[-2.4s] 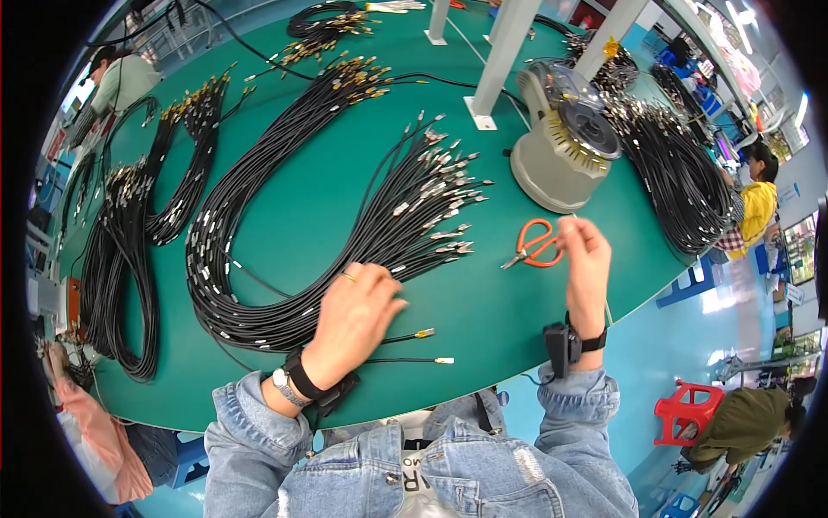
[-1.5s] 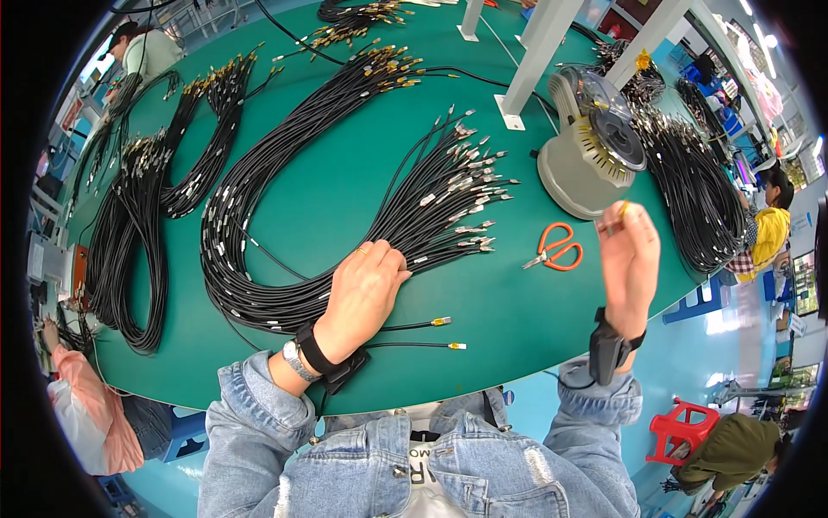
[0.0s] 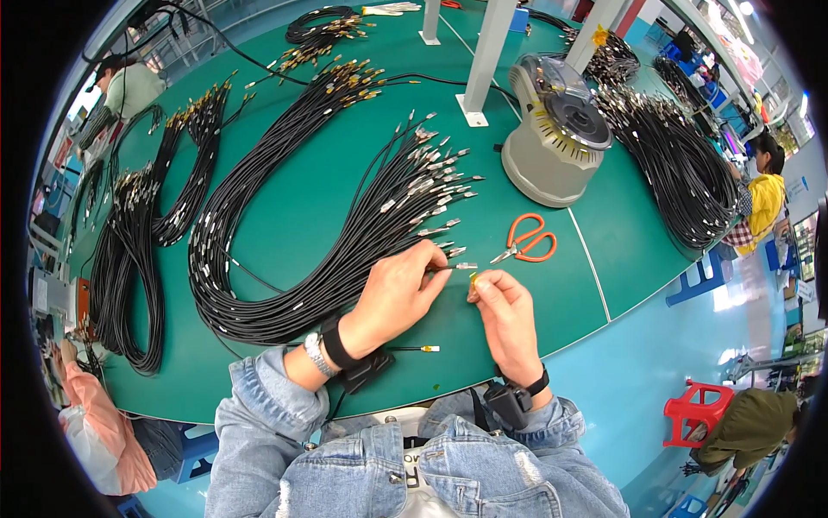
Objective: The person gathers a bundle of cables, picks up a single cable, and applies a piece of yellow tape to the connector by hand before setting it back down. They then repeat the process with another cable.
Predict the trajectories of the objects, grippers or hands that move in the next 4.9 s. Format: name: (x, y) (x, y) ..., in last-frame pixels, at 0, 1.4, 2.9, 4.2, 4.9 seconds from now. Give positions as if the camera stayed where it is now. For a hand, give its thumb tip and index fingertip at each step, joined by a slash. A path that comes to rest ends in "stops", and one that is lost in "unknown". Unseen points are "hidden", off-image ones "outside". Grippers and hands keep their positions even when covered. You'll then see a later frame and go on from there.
black cable with metal connector: (442, 268) (450, 287) (445, 288) (450, 297) (453, 298)
piece of yellow tape: (474, 277) (461, 284) (457, 286) (458, 294) (462, 295)
left hand: (445, 278)/(446, 262) (443, 292)/(448, 284) (443, 291)/(441, 287) (446, 295)/(450, 323) (454, 302)/(458, 294)
right hand: (478, 284)/(476, 287) (460, 292)/(461, 294) (460, 297)/(458, 298) (464, 292)/(453, 293) (600, 179)/(590, 176)

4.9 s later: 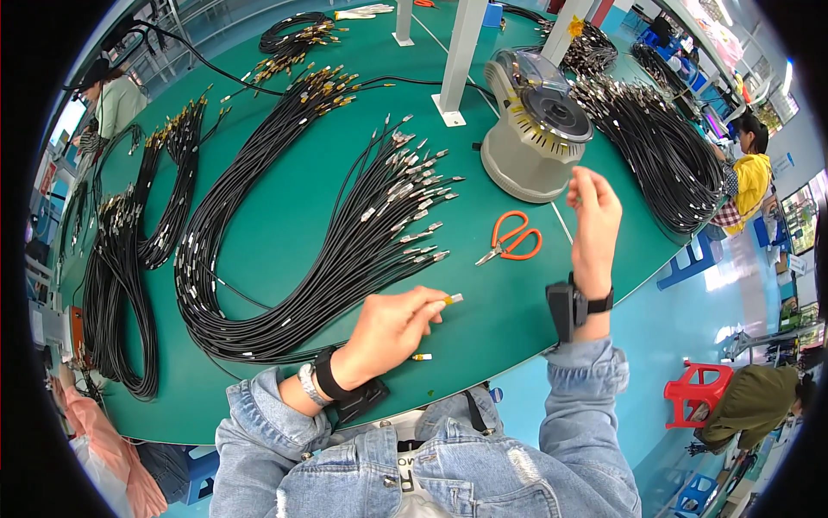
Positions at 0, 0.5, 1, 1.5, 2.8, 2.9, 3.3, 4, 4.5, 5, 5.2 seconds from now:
black cable with metal connector: (440, 304) (449, 323) stops
black cable with metal connector: hidden (417, 267) (432, 269) (446, 273) (455, 294) (455, 294) (457, 295) (456, 297) (456, 299) (451, 290) (452, 292)
piece of yellow tape: (449, 300) (454, 324) stops
piece of yellow tape: hidden hidden hidden (572, 153) (465, 292) (465, 292) (464, 293) (463, 295) (463, 297) (458, 291) (459, 291)
left hand: (441, 308)/(445, 299) (399, 281)/(399, 268) (419, 284)/(413, 276) (446, 282)/(442, 273) (447, 299)/(447, 294) (447, 299)/(446, 294) (445, 302)/(451, 293) (446, 301)/(456, 287) (454, 306)/(453, 296) (450, 298)/(446, 298) (449, 298)/(446, 300)
right hand: (583, 173)/(572, 171) (585, 149)/(578, 161) (511, 259)/(505, 268) (577, 160)/(566, 168) (467, 299)/(467, 302) stops

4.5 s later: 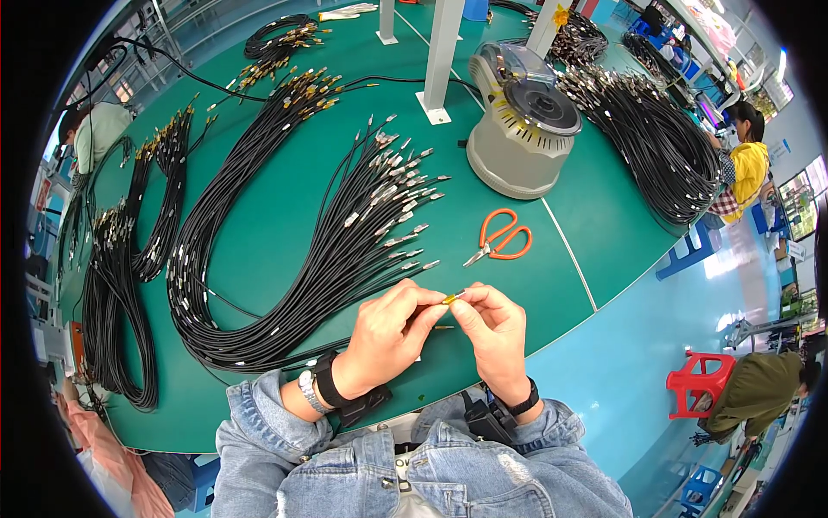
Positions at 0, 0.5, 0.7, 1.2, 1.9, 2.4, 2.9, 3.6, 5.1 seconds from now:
black cable with metal connector: (441, 303) (435, 294) (437, 297) (438, 304) (438, 307) (435, 315) (423, 348) stops
black cable with metal connector: hidden hidden hidden hidden hidden (413, 272) (413, 272) (415, 272) (425, 296)
piece of yellow tape: (449, 300) (443, 294) (445, 295) (446, 299) (445, 303) (444, 310) (458, 343) stops
piece of yellow tape: hidden hidden hidden hidden hidden hidden hidden (530, 130) (441, 291)
left hand: (440, 310)/(438, 300) (434, 303)/(431, 302) (433, 302)/(431, 304) (434, 303)/(433, 313) (434, 301)/(439, 322) (429, 305)/(437, 333) (413, 297)/(415, 284) (404, 282)/(404, 276) (425, 301)/(424, 293)
right hand: (454, 305)/(452, 300) (446, 307)/(446, 298) (448, 306)/(449, 302) (450, 309)/(450, 306) (449, 305)/(448, 303) (448, 309)/(442, 308) (539, 226)/(527, 226) (541, 131)/(539, 141) (442, 302)/(444, 305)

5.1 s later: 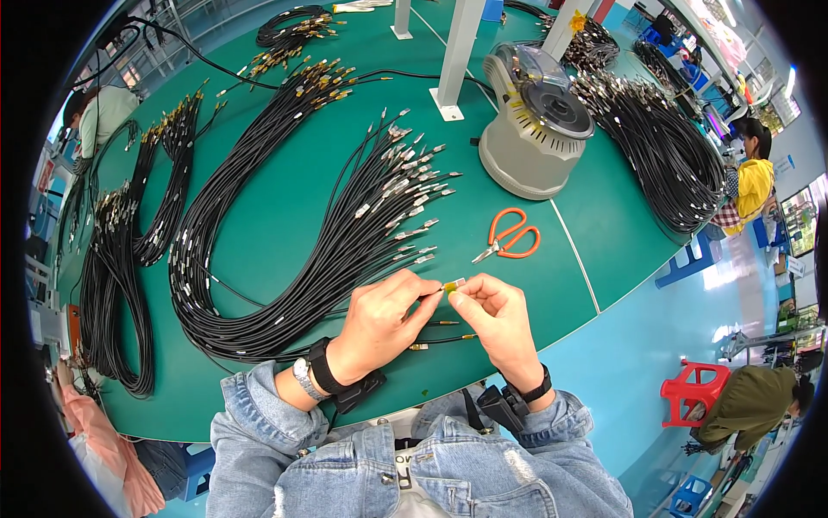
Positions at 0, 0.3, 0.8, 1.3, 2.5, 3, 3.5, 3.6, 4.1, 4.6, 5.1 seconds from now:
black cable with metal connector: (436, 290) (437, 291) (440, 293) (440, 287) (429, 289) (430, 289) (435, 292) (435, 291) (435, 295) (423, 302) (438, 325)
piece of yellow tape: (450, 286) (450, 287) (454, 290) (447, 283) (444, 283) (444, 284) (444, 288) (443, 288) (443, 291) (432, 298) (452, 331)
left hand: (434, 296)/(434, 288) (434, 297)/(434, 289) (433, 300)/(447, 288) (429, 295)/(442, 276) (431, 291)/(428, 282) (429, 292)/(423, 288) (430, 296)/(429, 300) (431, 296)/(429, 301) (430, 294)/(429, 309) (422, 292)/(420, 325) (441, 318)/(436, 309)
right hand: (451, 298)/(452, 300) (452, 298)/(453, 301) (452, 294)/(453, 300) (453, 308)/(447, 290) (453, 299)/(452, 301) (449, 299)/(449, 299) (447, 299)/(447, 297) (447, 299)/(447, 297) (447, 298)/(446, 295) (437, 298)/(433, 291) (520, 213)/(510, 206)

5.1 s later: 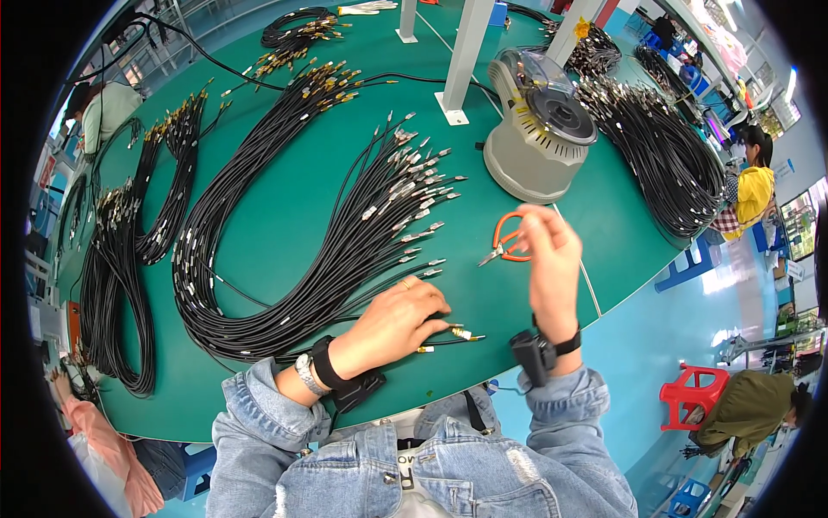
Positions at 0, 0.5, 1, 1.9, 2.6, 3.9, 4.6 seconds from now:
black cable with metal connector: (422, 275) (414, 276) (423, 279) (435, 303) (442, 303) (425, 291) (429, 295)
piece of yellow tape: hidden (543, 130) (464, 279) (446, 302) (448, 304) (434, 290) (438, 293)
left hand: (447, 320)/(442, 311) (398, 287)/(397, 274) (413, 285)/(414, 277) (424, 311)/(426, 305) (421, 317)/(441, 295) (425, 295)/(429, 289) (425, 296)/(424, 297)
right hand: (525, 217)/(515, 211) (553, 134)/(551, 147) (465, 288)/(466, 294) (446, 312)/(448, 318) (446, 314)/(448, 320) (443, 310)/(443, 296) (443, 301)/(443, 301)

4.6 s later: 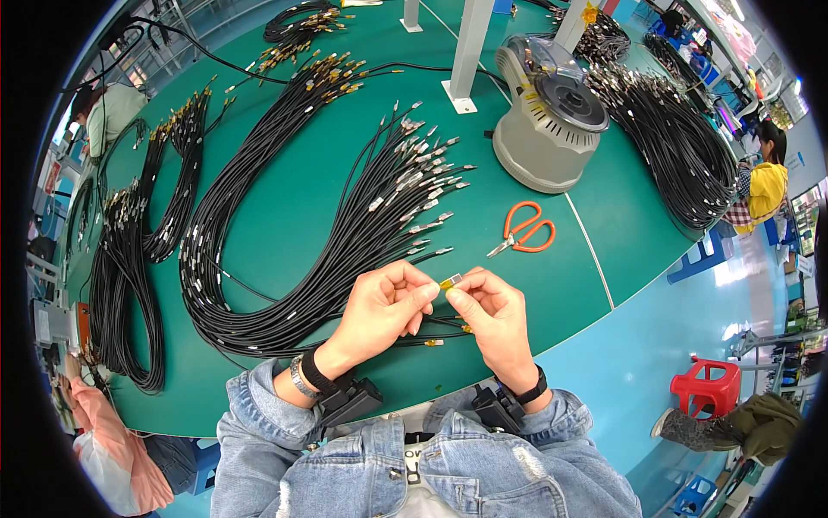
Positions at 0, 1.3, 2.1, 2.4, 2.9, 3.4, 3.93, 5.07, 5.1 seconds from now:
black cable with metal connector: (436, 287) (442, 305) (425, 314) (425, 314) (425, 314) (425, 314) hidden hidden hidden
black cable with metal connector: hidden (421, 259) (422, 259) (426, 263) (450, 288) (457, 290) (464, 299) stops
piece of yellow tape: (446, 285) (450, 304) (460, 305) (460, 305) (460, 305) hidden hidden hidden hidden
piece of yellow tape: hidden hidden (539, 109) (546, 107) (483, 268) (474, 304) (469, 301) stops
left hand: (433, 288)/(432, 290) (439, 304)/(438, 315) (403, 274)/(402, 265) (408, 275)/(404, 268) (447, 295)/(442, 282) (450, 298)/(445, 290) (440, 304)/(458, 292) stops
right hand: (451, 294)/(452, 294) (449, 304)/(451, 299) (547, 111)/(536, 113) (553, 108)/(549, 112) (486, 274)/(488, 279) (472, 314)/(470, 317) stops

